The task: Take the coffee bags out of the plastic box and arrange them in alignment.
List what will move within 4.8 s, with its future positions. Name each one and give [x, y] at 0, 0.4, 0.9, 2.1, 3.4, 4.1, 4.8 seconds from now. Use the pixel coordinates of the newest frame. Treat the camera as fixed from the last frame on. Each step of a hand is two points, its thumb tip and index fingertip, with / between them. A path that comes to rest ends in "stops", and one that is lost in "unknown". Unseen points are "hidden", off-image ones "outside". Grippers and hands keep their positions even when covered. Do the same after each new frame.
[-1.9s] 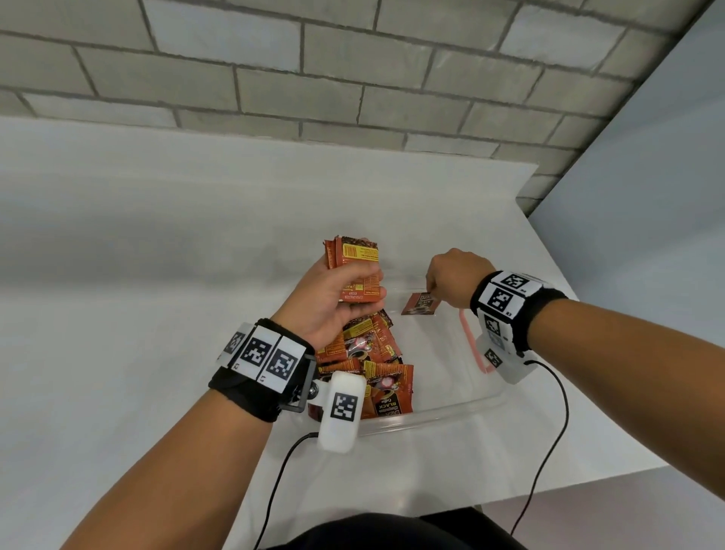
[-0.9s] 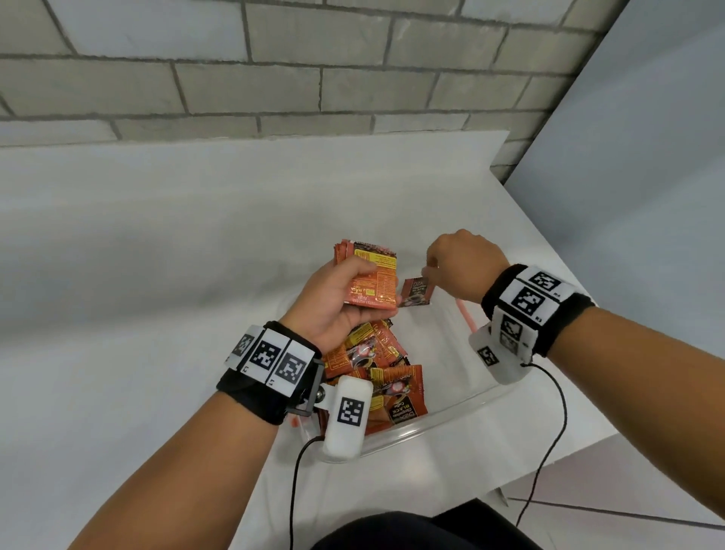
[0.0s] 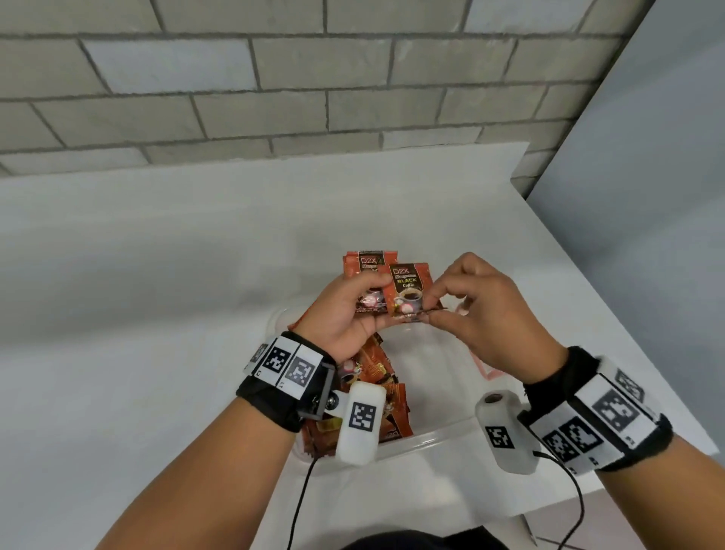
stack of orange coffee sachets: [366, 279] [364, 275] [341, 278] [341, 276] [349, 285] [323, 276] [318, 276]
orange coffee sachet: [408, 289] [401, 302] [413, 310] [401, 310] [403, 313] [403, 313] hidden
orange coffee sachet: hidden hidden hidden hidden [396, 275] [425, 306] [404, 312]
left hand: [393, 275]/[406, 274] [389, 293]/[397, 270] [366, 265]/[365, 261] [356, 260]/[362, 268] [376, 277]/[388, 271] [347, 263]/[348, 260] [339, 260]/[344, 259]
right hand: [419, 318]/[421, 308] [407, 280]/[401, 253] [439, 293]/[430, 296] [423, 280]/[421, 288] [417, 282]/[426, 274] [439, 285]/[441, 288] [432, 288]/[431, 293]

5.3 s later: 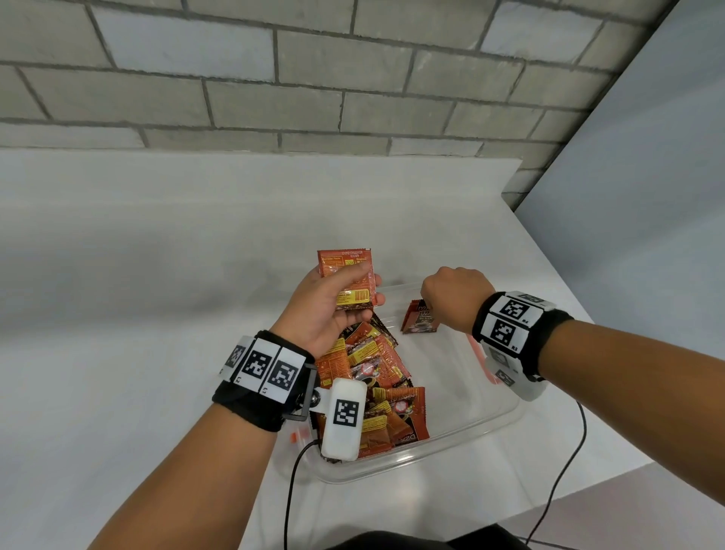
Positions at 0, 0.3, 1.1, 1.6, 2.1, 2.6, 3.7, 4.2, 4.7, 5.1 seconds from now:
stack of orange coffee sachets: [347, 279] [348, 279] [393, 295] [391, 285] [380, 278] [353, 284] [350, 283] [350, 284] [368, 289] [393, 296]
orange coffee sachet: hidden hidden [437, 284] [432, 302] [424, 281] [438, 320] [422, 319] [421, 319] [433, 320] hidden
orange coffee sachet: hidden hidden hidden hidden hidden hidden hidden hidden [399, 299] [427, 318]
left hand: [371, 264]/[372, 264] [368, 264]/[373, 264] [412, 267]/[427, 276] [426, 307]/[433, 278] [420, 301]/[425, 271] [375, 271]/[376, 272] [370, 268]/[373, 272] [369, 269]/[372, 273] [404, 293]/[406, 283] [429, 315]/[430, 302]
right hand: [442, 299]/[446, 301] [449, 296]/[451, 302] [453, 293]/[461, 289] [436, 277]/[439, 256] [440, 278]/[431, 255] [447, 316]/[445, 313] [440, 303]/[440, 301] [436, 306]/[439, 299] [424, 272]/[423, 266] [438, 301]/[428, 275]

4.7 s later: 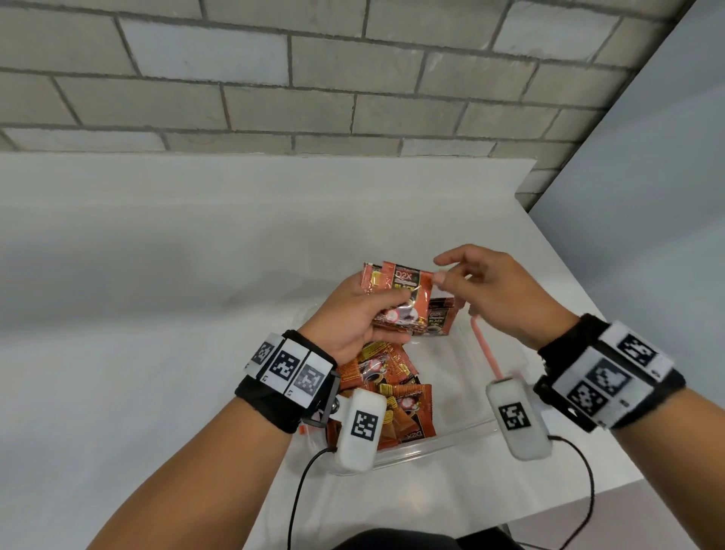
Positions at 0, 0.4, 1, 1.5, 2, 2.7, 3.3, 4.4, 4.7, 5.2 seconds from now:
stack of orange coffee sachets: [375, 286] [400, 293] [377, 284] [367, 281] [369, 283] [369, 286] [375, 280] [386, 282] [381, 283] [368, 283]
orange coffee sachet: [406, 296] [434, 315] [438, 320] [431, 320] [431, 320] [438, 327] [438, 327] [438, 327] [438, 327] hidden
orange coffee sachet: hidden hidden hidden hidden hidden [400, 295] [413, 284] [421, 296] [427, 296] [436, 322]
left hand: [411, 290]/[413, 280] [435, 313]/[437, 300] [404, 282]/[399, 272] [394, 277]/[389, 271] [396, 280]/[391, 273] [403, 289]/[407, 281] [405, 279]/[416, 276] [414, 293]/[414, 283] [410, 287]/[410, 281] [389, 272]/[388, 273]
right hand: [430, 270]/[430, 264] [445, 298]/[435, 272] [460, 316]/[459, 315] [454, 315]/[453, 312] [451, 305]/[453, 303] [422, 257]/[417, 256] [425, 310]/[422, 306] [425, 274]/[421, 270] [435, 277]/[436, 272] [451, 318]/[446, 322]

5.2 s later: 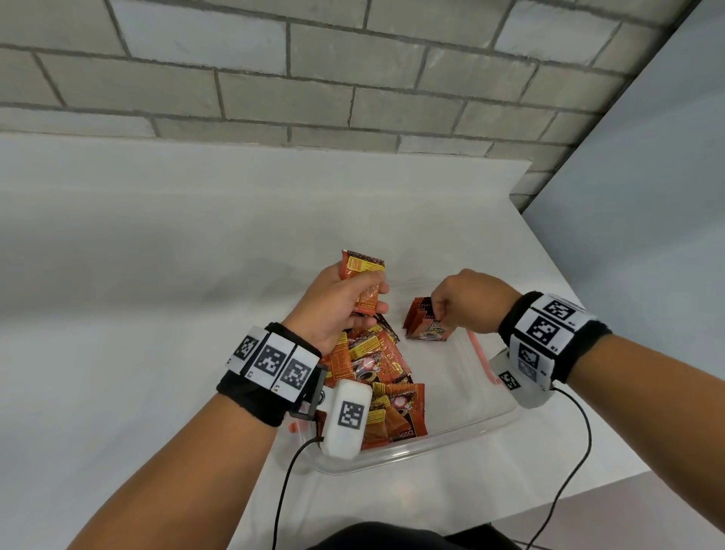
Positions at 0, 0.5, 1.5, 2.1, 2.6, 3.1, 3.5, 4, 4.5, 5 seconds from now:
orange coffee sachet: [429, 321] [428, 323] [442, 334] [442, 334] [442, 334] [442, 334] hidden hidden hidden hidden
orange coffee sachet: hidden hidden [427, 292] [439, 284] [464, 297] [472, 297] [448, 333] [434, 331] stops
left hand: [385, 270]/[384, 271] [384, 271]/[385, 272] [422, 277]/[424, 286] [423, 274]/[429, 267] [456, 323]/[451, 296] [453, 314]/[427, 295] [309, 261]/[306, 264] [295, 329]/[298, 303] stops
right hand: [445, 317]/[440, 321] [444, 315]/[441, 318] [441, 284]/[446, 282] [467, 299]/[458, 291] [466, 283]/[469, 274] [479, 279]/[473, 277] [457, 327]/[452, 327] [450, 320]/[444, 327] [449, 325]/[445, 328] [450, 321]/[450, 318]

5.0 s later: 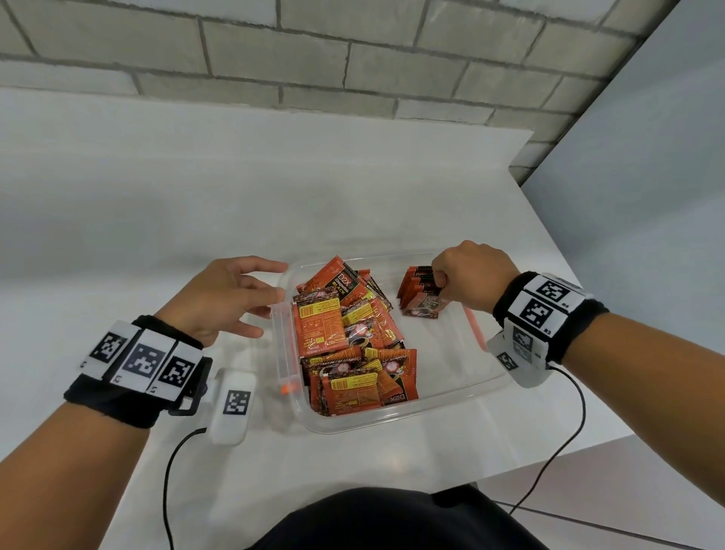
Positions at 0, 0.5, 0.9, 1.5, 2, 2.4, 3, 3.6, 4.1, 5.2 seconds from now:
bunch of orange coffee sachets: [355, 384] [355, 384] [353, 388] [352, 384] [359, 380] [359, 378] [390, 277] [396, 269] [387, 269] [431, 270]
left hand: [287, 292]/[292, 268] [288, 291]/[291, 267] [287, 292]/[290, 268] [288, 290]/[290, 266] [286, 291]/[289, 268] [287, 291]/[290, 268] [378, 269]/[379, 227] [410, 272]/[427, 260] [406, 279]/[411, 259] [403, 269]/[415, 248]
right hand: [444, 289]/[444, 286] [365, 330]/[384, 334] [353, 394]/[362, 340] [357, 398]/[339, 352] [366, 384]/[348, 342] [366, 384]/[347, 338] [397, 292]/[386, 252] [401, 284]/[410, 213] [467, 273]/[473, 251] [467, 265]/[457, 247]

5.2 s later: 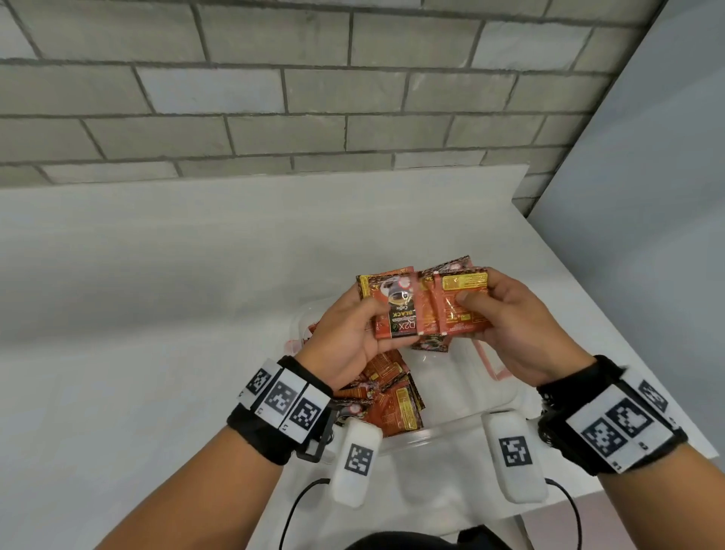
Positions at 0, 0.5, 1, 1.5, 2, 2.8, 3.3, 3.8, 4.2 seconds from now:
bunch of orange coffee sachets: [425, 303] [439, 303] [421, 313] [414, 326] [400, 323] [373, 287] [362, 271] [366, 268] [384, 284]
orange coffee sachet: hidden hidden hidden hidden [426, 325] [410, 299] [405, 284] [410, 286] [427, 313]
left hand: [395, 303]/[404, 284] [389, 285]/[406, 287] [432, 294]/[437, 278] [428, 312]/[443, 311] [421, 306]/[435, 304] [402, 288]/[409, 276] [394, 276]/[397, 253] [397, 273]/[400, 253] [417, 287]/[419, 276]
right hand: [456, 295]/[444, 280] [456, 297]/[446, 282] [423, 308]/[410, 288] [395, 369]/[396, 269] [428, 311]/[424, 278] [428, 319]/[424, 303] [432, 323]/[428, 314] [440, 308]/[427, 295] [439, 290]/[425, 273]

